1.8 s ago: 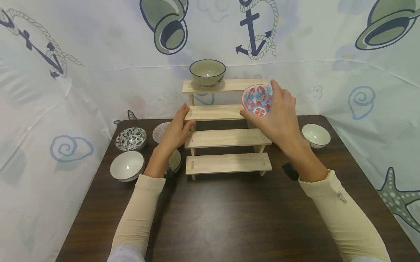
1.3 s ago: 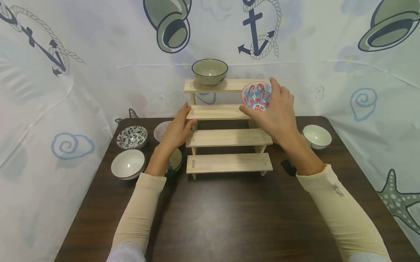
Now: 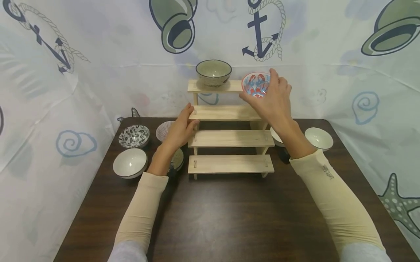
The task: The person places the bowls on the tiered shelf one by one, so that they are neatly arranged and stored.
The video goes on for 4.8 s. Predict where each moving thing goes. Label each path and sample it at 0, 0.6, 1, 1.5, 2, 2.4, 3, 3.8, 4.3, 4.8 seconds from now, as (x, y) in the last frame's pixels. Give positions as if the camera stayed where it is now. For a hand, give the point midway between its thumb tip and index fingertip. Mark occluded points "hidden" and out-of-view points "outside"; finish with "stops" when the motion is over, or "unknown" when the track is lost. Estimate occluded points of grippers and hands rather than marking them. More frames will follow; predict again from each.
red and blue patterned bowl: (257, 85) (258, 77) (259, 74) (260, 68) (258, 68) (255, 70) (253, 72) (258, 74) stops
right hand: (250, 80) (251, 72) (253, 68) (255, 61) (252, 61) (249, 62) (247, 63) (258, 69) (273, 84) (279, 92)

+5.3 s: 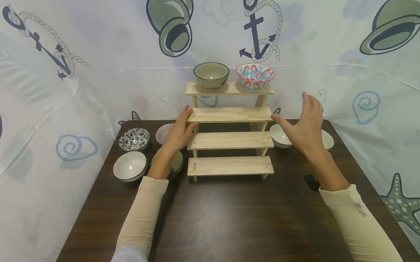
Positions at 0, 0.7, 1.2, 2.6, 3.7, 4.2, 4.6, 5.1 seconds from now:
white bowl with dark rim: (325, 140) (325, 140) (325, 140) (319, 138) (318, 137) (322, 135) (326, 130) (326, 129)
right hand: (282, 104) (288, 114) (297, 119) (310, 134) (311, 134) (315, 132) (318, 126) (318, 124)

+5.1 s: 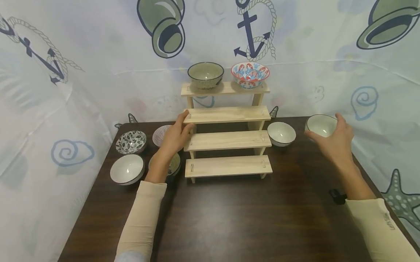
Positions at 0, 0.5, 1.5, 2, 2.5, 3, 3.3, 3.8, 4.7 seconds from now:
white bowl with dark rim: (322, 127) (320, 128) (312, 132) (301, 136) (284, 142) (271, 144) (266, 142) (248, 132) (233, 115)
right hand: (315, 121) (314, 122) (305, 126) (293, 130) (275, 136) (263, 137) (257, 136) (239, 126) (223, 108)

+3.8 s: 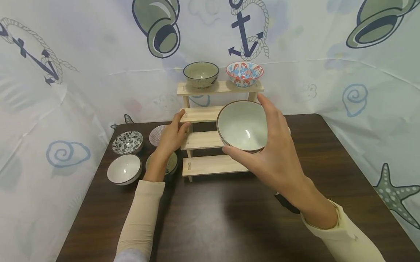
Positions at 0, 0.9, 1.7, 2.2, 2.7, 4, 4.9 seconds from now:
white bowl with dark rim: (243, 127) (228, 112) (225, 110) (221, 109) (215, 109) (203, 106) (201, 106)
right hand: (234, 122) (219, 105) (214, 104) (212, 103) (208, 104) (194, 101) (191, 102)

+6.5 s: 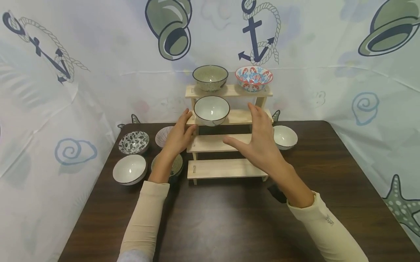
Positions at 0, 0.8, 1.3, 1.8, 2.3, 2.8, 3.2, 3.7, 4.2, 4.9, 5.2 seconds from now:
right hand: (231, 121) (248, 133) (263, 133) (275, 130) (281, 129) (282, 126) (282, 127) (277, 129) (275, 132) (277, 134) (280, 134)

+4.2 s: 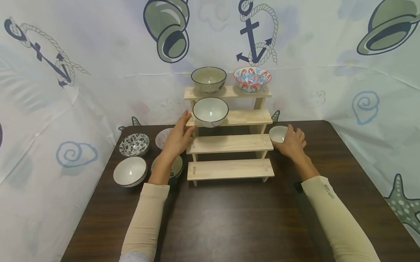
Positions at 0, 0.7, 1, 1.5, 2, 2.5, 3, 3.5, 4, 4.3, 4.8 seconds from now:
white bowl with dark rim: (280, 135) (281, 137) (286, 137) (292, 135) (297, 134) (303, 135) (307, 136) (312, 136) (321, 139) hidden (298, 123)
right hand: (275, 132) (276, 134) (280, 134) (285, 130) (289, 129) (293, 129) (292, 130) (287, 131) (279, 134) (273, 130) (264, 111)

